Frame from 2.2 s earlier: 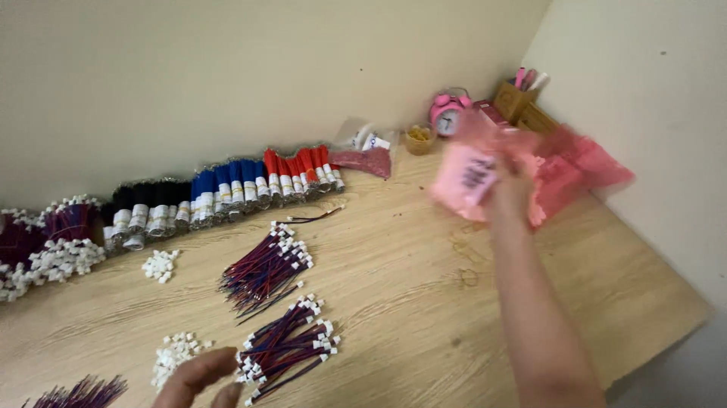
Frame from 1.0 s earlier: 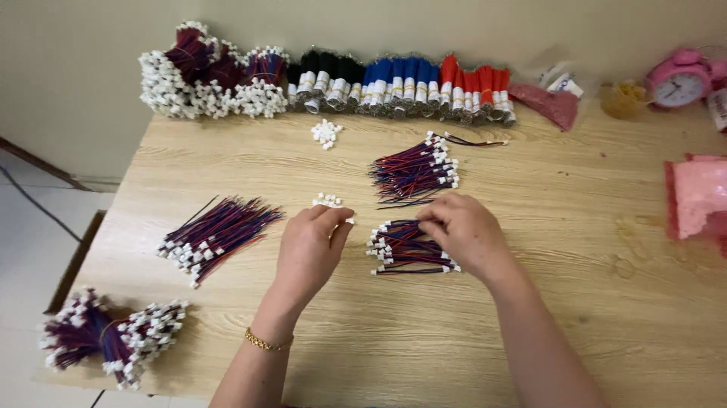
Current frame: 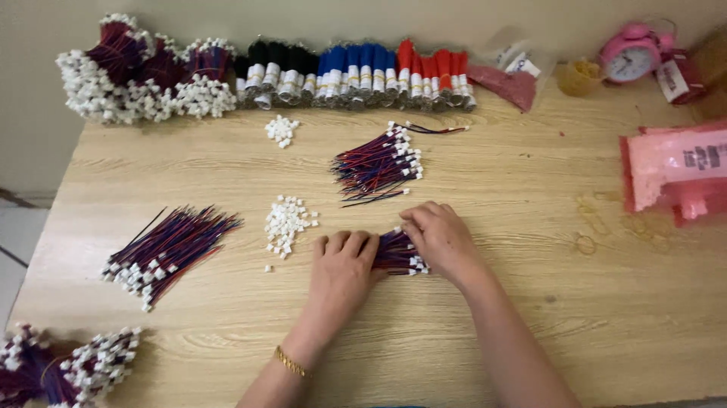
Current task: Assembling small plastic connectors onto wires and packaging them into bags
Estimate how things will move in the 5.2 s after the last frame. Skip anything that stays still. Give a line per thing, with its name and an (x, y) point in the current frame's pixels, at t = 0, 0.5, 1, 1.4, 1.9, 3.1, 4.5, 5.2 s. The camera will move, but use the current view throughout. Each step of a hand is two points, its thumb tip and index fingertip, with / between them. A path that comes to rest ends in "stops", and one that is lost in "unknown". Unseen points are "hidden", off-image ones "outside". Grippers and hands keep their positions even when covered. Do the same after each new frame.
wire bunch with connectors on both ends: (392, 252) (393, 275) (386, 281) (386, 281) (443, 224) (498, 185) stops
wire bunch with connectors on one end: (377, 163) (377, 163) (377, 163) (377, 163) (377, 163) (364, 164) (369, 209) (369, 209)
red and blue wire lead with white connector: (375, 199) (375, 198) (379, 229) (368, 218) (359, 218) (342, 202) (374, 213) (352, 227)
left hand: (384, 274)/(377, 238) (390, 296)/(382, 261) (386, 238)/(385, 217) (331, 247)/(337, 243) (325, 246)/(329, 244) (308, 232)/(315, 231) (334, 234)/(340, 235) (334, 231)/(343, 236)
right hand: (406, 225)/(401, 218) (398, 199)/(403, 192) (392, 231)/(385, 220) (407, 233)/(414, 193) (434, 223)/(439, 226) (355, 163)/(359, 141) (417, 191)/(423, 174) (355, 226)/(355, 228)

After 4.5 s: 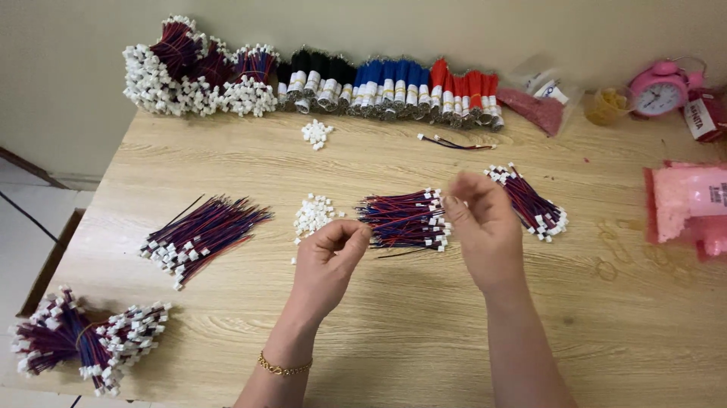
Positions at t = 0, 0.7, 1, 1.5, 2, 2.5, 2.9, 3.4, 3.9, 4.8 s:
red and blue wire lead with white connector: (403, 218) (381, 229) (383, 227) (394, 230) (378, 237) (381, 244) (386, 250) stops
small white plastic connector: (293, 261) (293, 261) (293, 261) (310, 254) (329, 246) (350, 237) (373, 244) stops
left hand: (367, 233)/(371, 234) (368, 229)/(376, 235) (368, 230)/(373, 235) (339, 242)/(335, 223) (294, 266)/(289, 264) (345, 236)/(347, 228) (364, 241)/(373, 234) stops
right hand: (451, 198)/(457, 182) (387, 226)/(385, 229) (388, 223)/(385, 214) (399, 232)/(395, 234) (383, 242)/(378, 240) (385, 249)/(383, 251) (388, 248)/(391, 253) (390, 247)/(394, 252) stops

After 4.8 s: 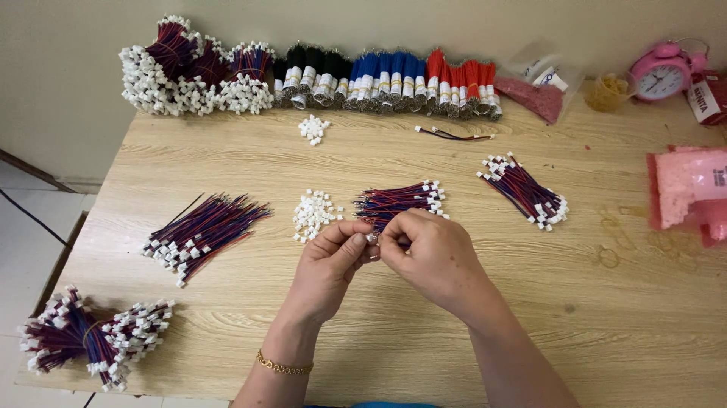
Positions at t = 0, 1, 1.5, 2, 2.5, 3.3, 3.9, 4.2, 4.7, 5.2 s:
red and blue wire lead with white connector: (379, 243) (377, 236) (377, 232) (379, 233) (390, 268) (395, 273) stops
small white plastic connector: (371, 238) (367, 230) (367, 228) (374, 231) hidden hidden hidden hidden (356, 276) (356, 276)
red and blue wire lead with white connector: hidden hidden hidden hidden hidden (407, 239) (417, 226) (417, 221) (423, 206) (430, 210)
left hand: (361, 235)/(370, 227) (358, 227)/(366, 221) (359, 226)/(367, 219) (367, 230)/(374, 222) (354, 265)/(360, 260) (390, 248)/(392, 236) (417, 236)/(426, 233) (412, 229)/(423, 233) (386, 215)/(396, 216) (380, 225)/(386, 218)
right hand: (385, 242)/(390, 248) (379, 238)/(383, 243) (384, 226)/(389, 239) (383, 227)/(388, 238) (441, 246)/(444, 238) (425, 233)/(426, 225) (426, 232)/(419, 219) (426, 225)/(427, 212) (452, 203)/(457, 189) (463, 205)/(470, 190)

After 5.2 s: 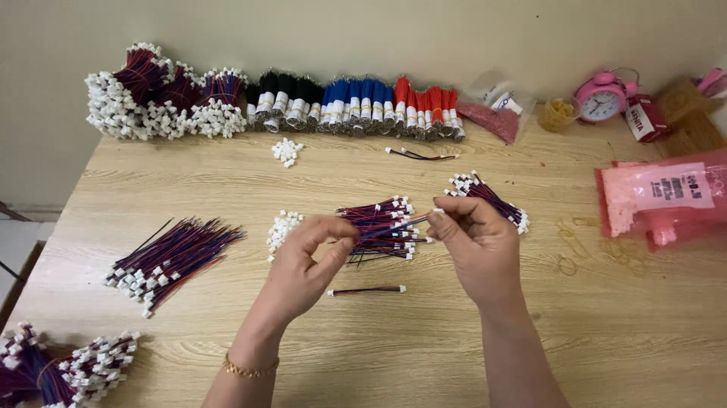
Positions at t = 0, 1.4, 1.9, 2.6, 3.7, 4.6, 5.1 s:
red and blue wire lead with white connector: (398, 226) (362, 255) (363, 252) (363, 257) (384, 256) (364, 262) (364, 262)
left hand: (351, 241)/(357, 234) (355, 257)/(357, 261) (350, 249)/(355, 248) (340, 263)/(340, 258) (284, 255)/(284, 252) (335, 253)/(343, 248) (336, 253)/(343, 248)
right hand: (428, 219)/(434, 205) (367, 253)/(365, 257) (369, 250)/(370, 255) (365, 262)/(364, 262) (363, 265)/(363, 268) (360, 261)/(363, 265) (359, 259)/(362, 263)

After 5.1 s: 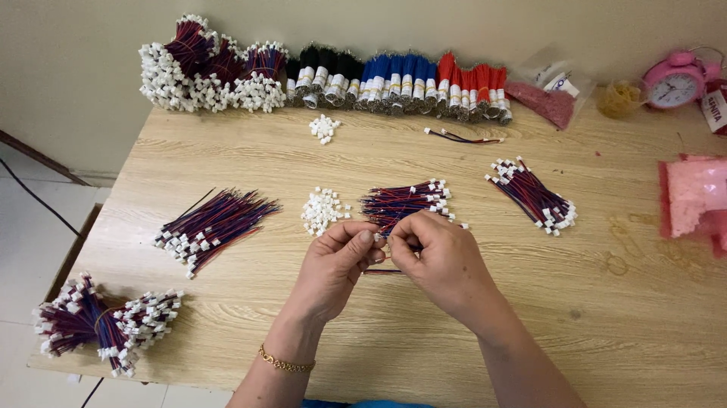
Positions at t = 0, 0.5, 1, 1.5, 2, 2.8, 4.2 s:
red and blue wire lead with white connector: (396, 241) (396, 241) (395, 241) (395, 241) (396, 238) (401, 221) (396, 242)
small white plastic connector: (378, 237) (382, 239) (383, 239) (385, 238) (385, 237) (387, 220) (388, 240)
left hand: (369, 231)/(376, 226) (374, 235)/(378, 229) (376, 235)/(380, 229) (379, 234)/(384, 228) (378, 233)/(382, 228) (382, 220)/(387, 215) (384, 241)/(386, 235)
right hand: (392, 238)/(395, 242) (396, 239)/(399, 244) (393, 241)/(396, 247) (396, 240)/(398, 245) (396, 238)/(395, 244) (404, 224)/(396, 225) (404, 243)/(406, 248)

